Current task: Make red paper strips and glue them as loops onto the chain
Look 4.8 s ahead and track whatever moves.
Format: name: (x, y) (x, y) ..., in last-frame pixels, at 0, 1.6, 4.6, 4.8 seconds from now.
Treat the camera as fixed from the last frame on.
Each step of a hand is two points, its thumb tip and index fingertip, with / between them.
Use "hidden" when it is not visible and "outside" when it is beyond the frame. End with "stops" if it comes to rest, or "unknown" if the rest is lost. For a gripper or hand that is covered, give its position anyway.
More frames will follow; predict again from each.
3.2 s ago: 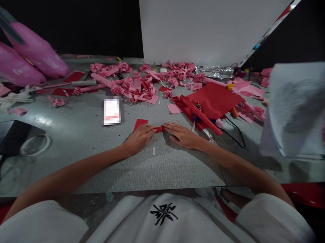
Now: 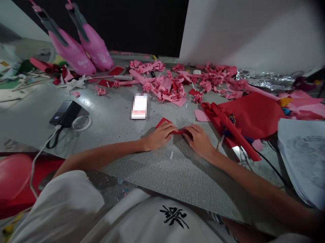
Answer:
folded red paper strip: (178, 132) (174, 135) (160, 138) (159, 135)
left hand: (172, 133)/(178, 132) (161, 138)/(163, 126) unknown
right hand: (183, 133)/(180, 131) (188, 143)/(185, 141) (166, 145)/(164, 141) (169, 142)/(168, 138)

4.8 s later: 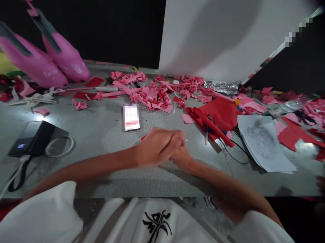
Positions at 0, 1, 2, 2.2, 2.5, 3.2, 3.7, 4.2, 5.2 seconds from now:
folded red paper strip: (156, 143) (150, 133) (145, 145) (144, 145) (144, 145) (141, 128) (135, 110) (115, 103) (155, 131)
smartphone: (131, 117) (131, 117) (131, 117) (131, 117) (131, 117) (123, 113) (114, 105) (92, 102) (84, 102)
left hand: (183, 135)/(184, 148) (145, 145)/(148, 136) (142, 145)/(142, 142) (140, 143)/(139, 145) (140, 142)/(139, 145) (133, 126)/(136, 128) (128, 110)/(131, 110) (110, 106)/(112, 105) (150, 129)/(152, 131)
right hand: (167, 147)/(164, 144) (161, 138)/(162, 138) (148, 148)/(147, 147) (189, 117)/(197, 114) (204, 120)/(215, 124) (186, 134)/(195, 121) (187, 134)/(196, 120) (188, 134)/(196, 119) (157, 129)/(156, 130)

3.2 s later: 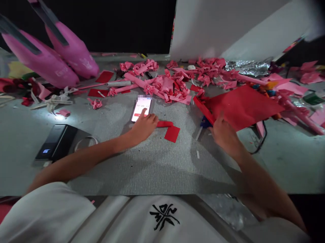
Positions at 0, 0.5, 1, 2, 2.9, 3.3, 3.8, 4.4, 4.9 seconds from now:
folded red paper strip: (160, 124) (151, 104) (129, 99) (176, 126) (168, 124) (167, 126) (166, 127) stops
smartphone: (142, 109) (130, 100) (108, 99) (101, 100) stops
left hand: (152, 122)/(155, 124) (144, 105)/(147, 105) (125, 102)/(126, 101) (171, 124)/(172, 126) (158, 125)/(162, 126) (157, 124)/(161, 126) (155, 129)/(160, 129) (155, 134)/(160, 127) (160, 137)/(160, 129)
right hand: (210, 127)/(221, 112) (211, 127)/(222, 111) (212, 127)/(222, 109) (179, 124)/(177, 125) (173, 126)/(173, 126) (174, 125)/(174, 126) (173, 128)/(171, 128) (174, 137)/(165, 127) (178, 134)/(171, 124)

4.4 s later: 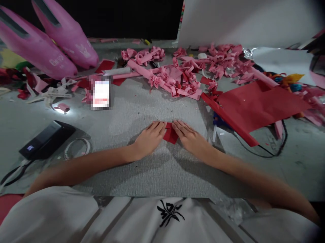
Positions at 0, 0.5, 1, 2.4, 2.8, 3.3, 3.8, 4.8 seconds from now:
folded red paper strip: (170, 126) (172, 126) (173, 125) (172, 129) (171, 130) (174, 135) (173, 124) (177, 122)
red paper chain on a long stick: (229, 119) (229, 119) (229, 119) (229, 119) (229, 119) (229, 119) (222, 114) (182, 154)
left hand: (161, 132)/(166, 125) (166, 135)/(166, 126) (163, 128)/(163, 126) (160, 132)/(161, 134) (163, 128)/(164, 130) (165, 138)/(168, 137) (163, 131)/(166, 134) (176, 132)/(173, 139)
right hand: (182, 136)/(171, 124) (186, 133)/(178, 122) (184, 131)/(181, 127) (184, 135)/(178, 135) (178, 131)/(176, 131) (182, 135)/(176, 137) (221, 114)/(220, 121) (184, 117)/(183, 125)

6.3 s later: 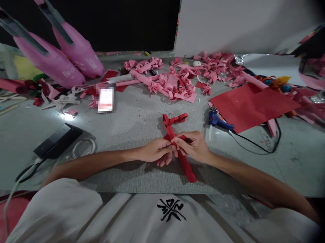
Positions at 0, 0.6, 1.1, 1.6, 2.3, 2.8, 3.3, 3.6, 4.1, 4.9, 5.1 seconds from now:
folded red paper strip: (180, 138) (197, 135) (214, 116) (216, 110) (201, 101) (187, 118) (185, 119) (184, 122) (179, 124) (185, 123) (182, 122)
red paper chain on a long stick: (179, 150) (179, 150) (177, 146) (175, 116) (183, 135) (190, 141) (192, 139) (190, 139) (188, 138) (196, 142) (196, 142)
left hand: (178, 147)/(175, 157) (180, 147)/(174, 159) (184, 109)/(181, 110) (175, 64)/(165, 68) (187, 115)/(175, 103) (177, 131)/(181, 131) (176, 135)/(181, 136) (177, 137)/(181, 138) (174, 130)/(174, 130) (177, 135)/(180, 129) (176, 133)/(180, 135)
right hand: (174, 139)/(174, 146) (191, 134)/(187, 138) (214, 110)/(209, 115) (218, 106)/(211, 107) (196, 95)/(194, 102) (180, 115)/(180, 123) (182, 112)/(182, 123) (179, 117)/(182, 126) (179, 124)/(175, 125) (179, 119)/(179, 125) (181, 117)/(176, 125)

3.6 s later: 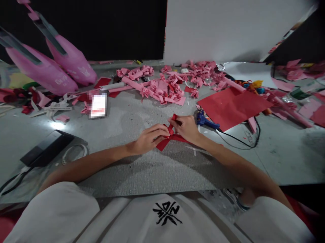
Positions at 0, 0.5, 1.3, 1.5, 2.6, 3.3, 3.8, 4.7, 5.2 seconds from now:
folded red paper strip: (173, 122) (169, 125) (174, 123) (171, 123) (169, 126) (165, 121) (163, 122) stops
red paper chain on a long stick: (180, 138) (178, 137) (185, 141) stops
blue hot glue gun: (206, 121) (206, 121) (206, 121) (206, 121) (206, 121) (203, 117) (195, 127) (188, 132) (187, 132)
left hand: (167, 136)/(170, 137) (164, 130)/(164, 130) (167, 135)/(170, 129) (166, 132)/(170, 134) (168, 133)/(166, 140) (164, 125)/(159, 125) (165, 124)/(162, 123) (167, 127)/(167, 126) (167, 127)/(167, 126)
right hand: (168, 118)/(172, 127) (169, 124)/(166, 126) (168, 120)/(169, 126) (170, 118)/(166, 126) (167, 119)/(165, 125) (209, 123)/(206, 114) (191, 132)/(189, 131) (186, 138)/(187, 138) (186, 138)/(190, 139)

